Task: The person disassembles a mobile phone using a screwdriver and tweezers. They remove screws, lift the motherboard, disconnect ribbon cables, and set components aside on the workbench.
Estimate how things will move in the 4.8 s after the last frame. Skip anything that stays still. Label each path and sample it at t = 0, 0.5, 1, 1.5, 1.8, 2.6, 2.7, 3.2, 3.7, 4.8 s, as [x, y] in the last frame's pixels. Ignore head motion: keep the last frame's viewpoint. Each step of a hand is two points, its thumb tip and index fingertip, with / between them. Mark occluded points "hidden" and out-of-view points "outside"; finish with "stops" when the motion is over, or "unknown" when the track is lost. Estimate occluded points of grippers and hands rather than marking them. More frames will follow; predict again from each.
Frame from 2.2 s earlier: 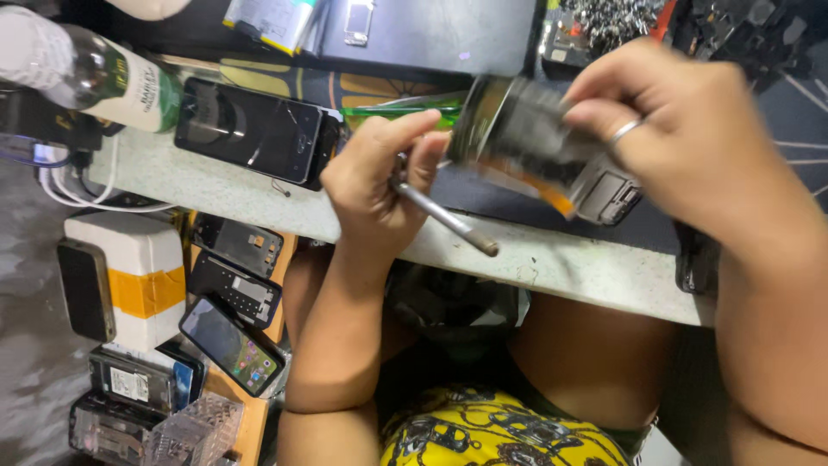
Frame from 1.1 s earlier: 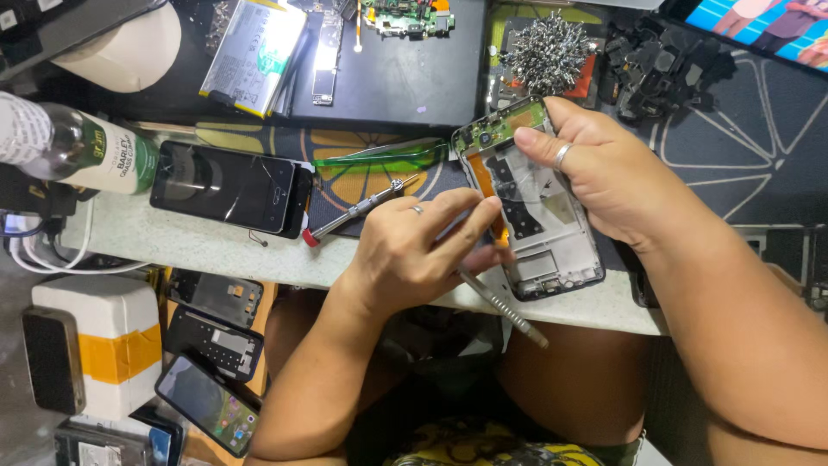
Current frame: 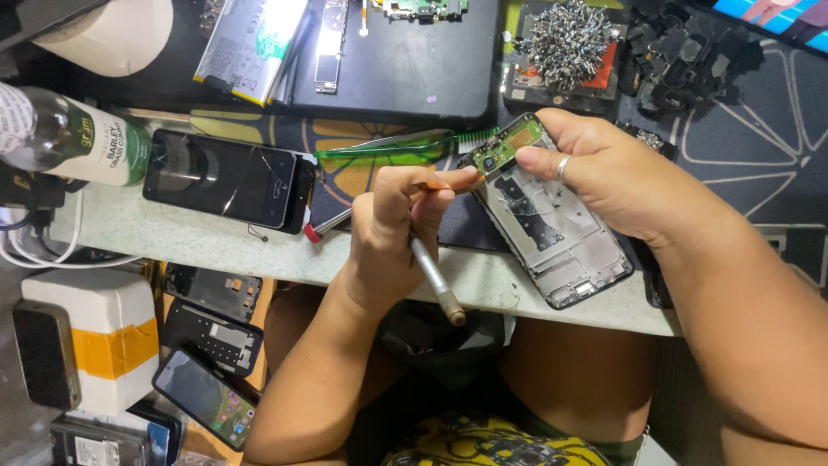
opened phone frame: [546, 211] [546, 213] [537, 216] [529, 223] [535, 227] [551, 224] [553, 222] [557, 229] [558, 231] [555, 236]
silver metal pry tool: [430, 269] [479, 331] [416, 217] [401, 189] [435, 206] [335, 223] [360, 227] [365, 241] [369, 236] [373, 246]
small green circuit board: [505, 145] [502, 148] [496, 160] [487, 170] [494, 170] [496, 167] [497, 164] [497, 169] [498, 172] [497, 178]
orange ribbon cable: [440, 185] [493, 207] [483, 214] [472, 226] [478, 225] [517, 242] [519, 239] [517, 236] [519, 240] [519, 252]
left hand: [450, 185]/[435, 172] [503, 257]/[493, 227] [433, 191]/[445, 160] [454, 204]/[438, 177] [463, 205]/[444, 168] [375, 225]/[392, 197] [406, 218]/[410, 188] [425, 220]/[427, 201] [429, 219]/[430, 201] [425, 230]/[427, 209]
right hand: [518, 157]/[497, 148] [521, 155]/[499, 136] [518, 170]/[495, 156] [505, 183]/[492, 176] [496, 183]/[485, 167] [495, 214]/[483, 162] [495, 211]/[484, 156] [494, 213]/[490, 154] [494, 218]/[489, 158] [493, 225]/[486, 171]

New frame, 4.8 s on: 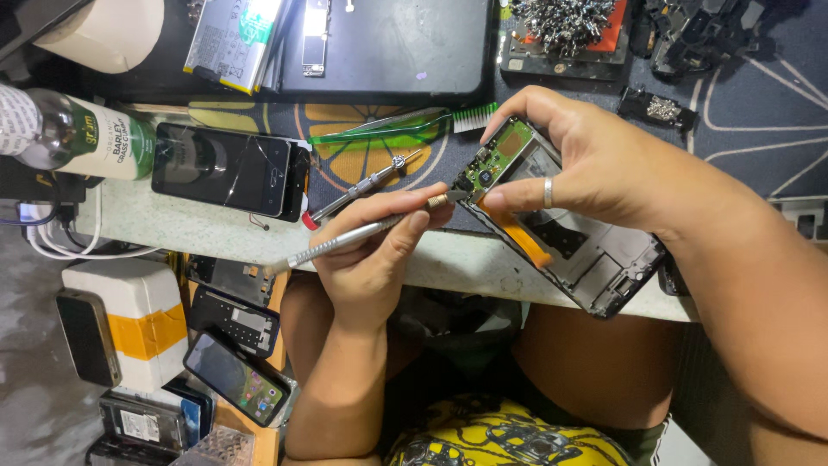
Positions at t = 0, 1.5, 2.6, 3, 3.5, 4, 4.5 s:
opened phone frame: [559, 220] [553, 222] [540, 206] [546, 207] [553, 206] [563, 211] [557, 183]
silver metal pry tool: [362, 233] [362, 239] [412, 111] [449, 157] [477, 171] [523, 186] [476, 206]
small green circuit board: [495, 158] [490, 158] [499, 130] [512, 135] [527, 130] [526, 139] [527, 102]
orange ribbon cable: [520, 237] [502, 232] [474, 203] [486, 216] [493, 221] [505, 229] [496, 156]
left hand: [418, 215]/[418, 193] [422, 225]/[422, 211] [442, 145]/[455, 152] [470, 159]/[464, 130] [486, 174]/[481, 125] [492, 189]/[487, 130] [484, 199]/[489, 150]
right hand: [490, 209]/[484, 150] [482, 200]/[484, 147] [500, 164]/[482, 145] [507, 168]/[489, 151] [512, 171]/[497, 152] [513, 172]/[495, 156] [530, 128]/[517, 115]

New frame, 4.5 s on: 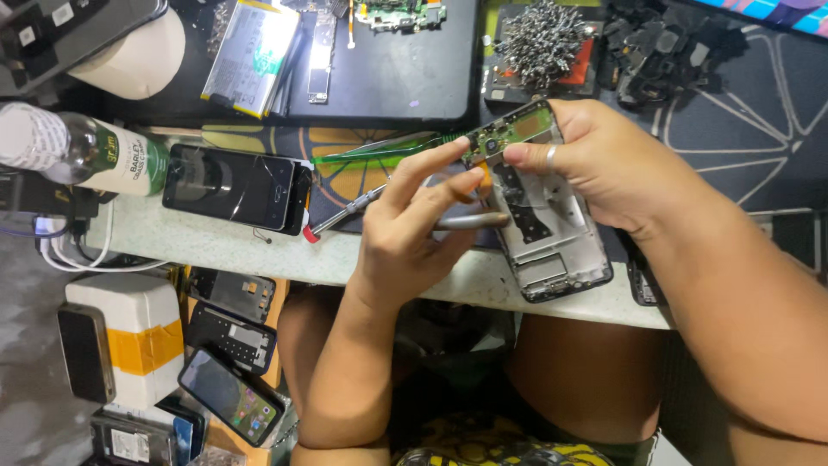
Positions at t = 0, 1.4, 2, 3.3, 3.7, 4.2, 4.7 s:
opened phone frame: [538, 203] [537, 214] [549, 196] [553, 219] [550, 226] [541, 230] [549, 217]
silver metal pry tool: [466, 221] [475, 267] [452, 279] [474, 191] [461, 156] [436, 131] [374, 86]
small green circuit board: [510, 132] [513, 149] [531, 129] [524, 151] [523, 154] [522, 160] [477, 111]
orange ribbon cable: [483, 179] [453, 206] [408, 221] [472, 176] [482, 171] [465, 164] [414, 151]
left hand: [473, 216]/[475, 172] [472, 198]/[470, 182] [438, 206]/[446, 190] [487, 192]/[494, 137] [489, 175]/[491, 148] [495, 175]/[488, 164] [468, 136]/[443, 124]
right hand: [513, 154]/[501, 144] [507, 183]/[497, 154] [524, 166]/[519, 137] [515, 190]/[503, 165] [510, 191]/[498, 167] [508, 196]/[495, 172] [514, 186]/[510, 144]

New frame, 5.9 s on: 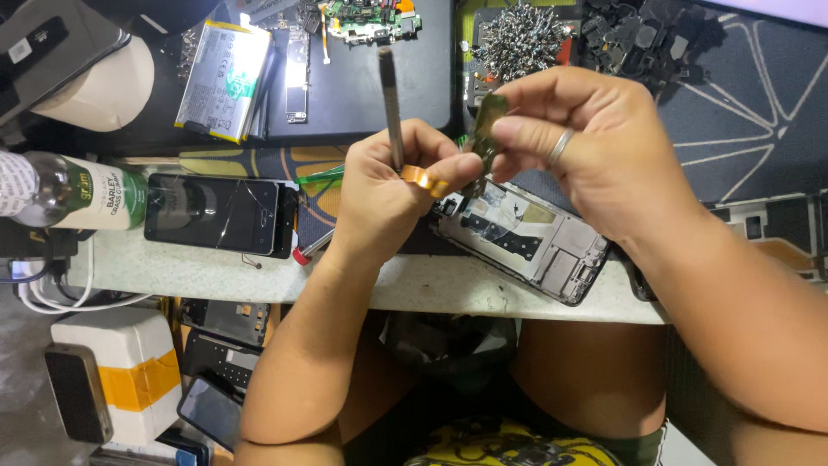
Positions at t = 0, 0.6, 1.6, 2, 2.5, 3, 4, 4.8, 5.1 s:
silver metal pry tool: [392, 119] [454, 201] [490, 240] [490, 234] [395, 177] [390, 151] [393, 156] [406, 200] [423, 264]
small green circuit board: [484, 140] [490, 122] [493, 128] [494, 126] [498, 138] [487, 156] [485, 159] [465, 87] [330, 50]
orange ribbon cable: [424, 180] [463, 188] hidden hidden [432, 192] [430, 183] [433, 183] [426, 177] [437, 221]
left hand: [474, 157]/[458, 162] [453, 142]/[449, 137] [467, 152]/[464, 155] [463, 146]/[463, 148] [473, 164]/[449, 163] [473, 174]/[452, 169] [470, 175]/[454, 168] [431, 125]/[413, 103] [426, 150]/[435, 133]
right hand: [503, 125]/[496, 100] [520, 133]/[521, 95] [526, 139]/[516, 99] [527, 133]/[521, 95] [518, 150]/[507, 113] [514, 155]/[507, 140] [513, 164]/[506, 147] [481, 91]/[469, 72] [353, 50]/[345, 37]

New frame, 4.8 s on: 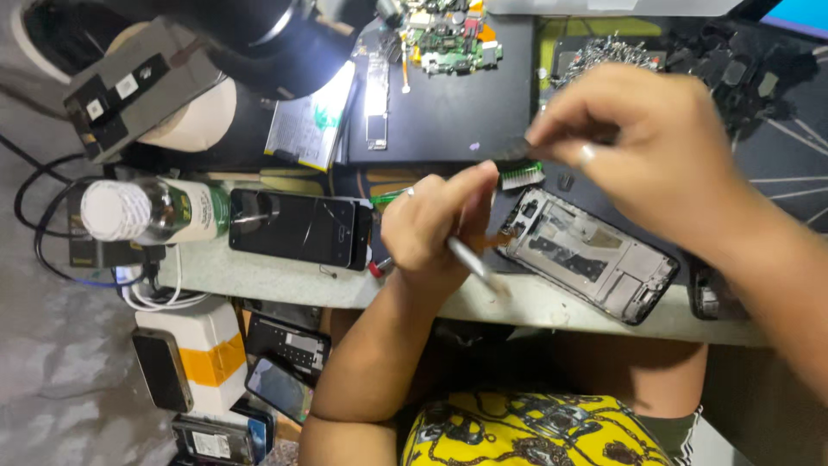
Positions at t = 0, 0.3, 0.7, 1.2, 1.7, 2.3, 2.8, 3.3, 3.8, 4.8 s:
silver metal pry tool: [471, 263] [493, 338] [493, 339] [498, 340] [499, 341] [500, 337] [501, 329] [507, 329] [506, 329] [508, 323]
small green circuit board: [533, 145] [394, 98] [388, 60] hidden hidden [372, 78] [367, 84] [362, 88] [358, 84] [347, 95]
orange ribbon cable: [492, 241] [507, 295] [510, 299] [514, 303] [513, 302] [513, 296] [514, 291] stops
left hand: [498, 187]/[485, 170] [494, 217]/[512, 214] [505, 227]/[514, 215] [501, 248]/[518, 220] [502, 244]/[516, 218] [509, 230]/[518, 213] [512, 223]/[518, 209] [516, 221]/[523, 210] [506, 222]/[516, 214] [508, 216]/[517, 206]
right hand: [548, 150]/[539, 132] [417, 99]/[410, 85] [380, 75]/[387, 57] [385, 80]/[392, 64] [385, 79]/[394, 60] [383, 81]/[388, 68] [378, 87]/[378, 80] [380, 90]/[376, 80] [381, 89]/[380, 78] [370, 87]/[370, 72]

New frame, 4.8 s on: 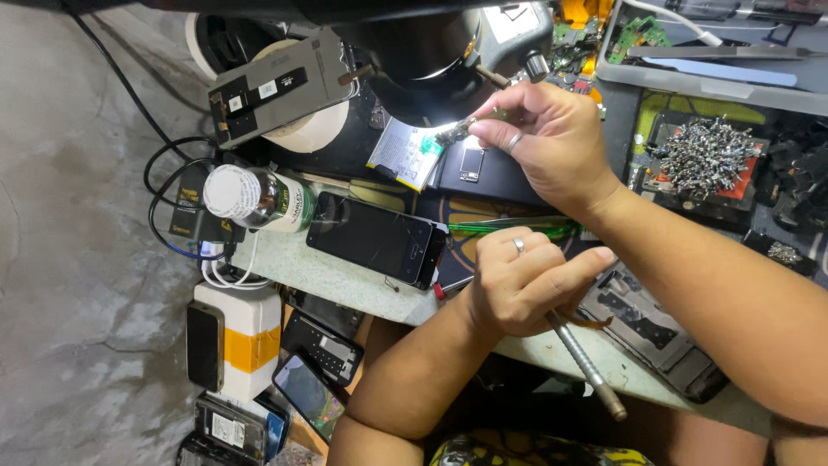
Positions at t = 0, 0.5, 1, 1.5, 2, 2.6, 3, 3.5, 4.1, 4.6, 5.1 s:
silver metal pry tool: [578, 353] [579, 362] [583, 381] [574, 376] [485, 316] [575, 250] [530, 239] [452, 182] [458, 188] [577, 243] [544, 237]
small green circuit board: [458, 131] [478, 129] [477, 138] [471, 140] [577, 161] hidden hidden hidden [592, 214] [625, 221] [594, 190]
orange ribbon cable: [589, 322] [588, 330] [592, 340] [582, 337] [505, 267] [565, 236] [558, 218] [563, 209] [566, 218] [623, 312] hidden
left hand: [591, 257]/[608, 248] [589, 265]/[607, 257] [592, 271]/[612, 266] [580, 278]/[600, 263] [552, 246]/[531, 223] [573, 232]/[541, 210] [529, 207]/[515, 192] [501, 181]/[507, 170] [510, 198]/[507, 197] [598, 260]/[598, 252] [589, 223]/[587, 215]
right hand: [480, 128]/[482, 116] [496, 114]/[499, 106] [495, 119]/[496, 113] [490, 122]/[496, 115] [583, 156]/[579, 140] [570, 264]/[581, 232] [576, 257]/[581, 240] [588, 252]/[597, 231] [610, 240]/[609, 202] [620, 233]/[631, 188] [600, 233]/[597, 216]

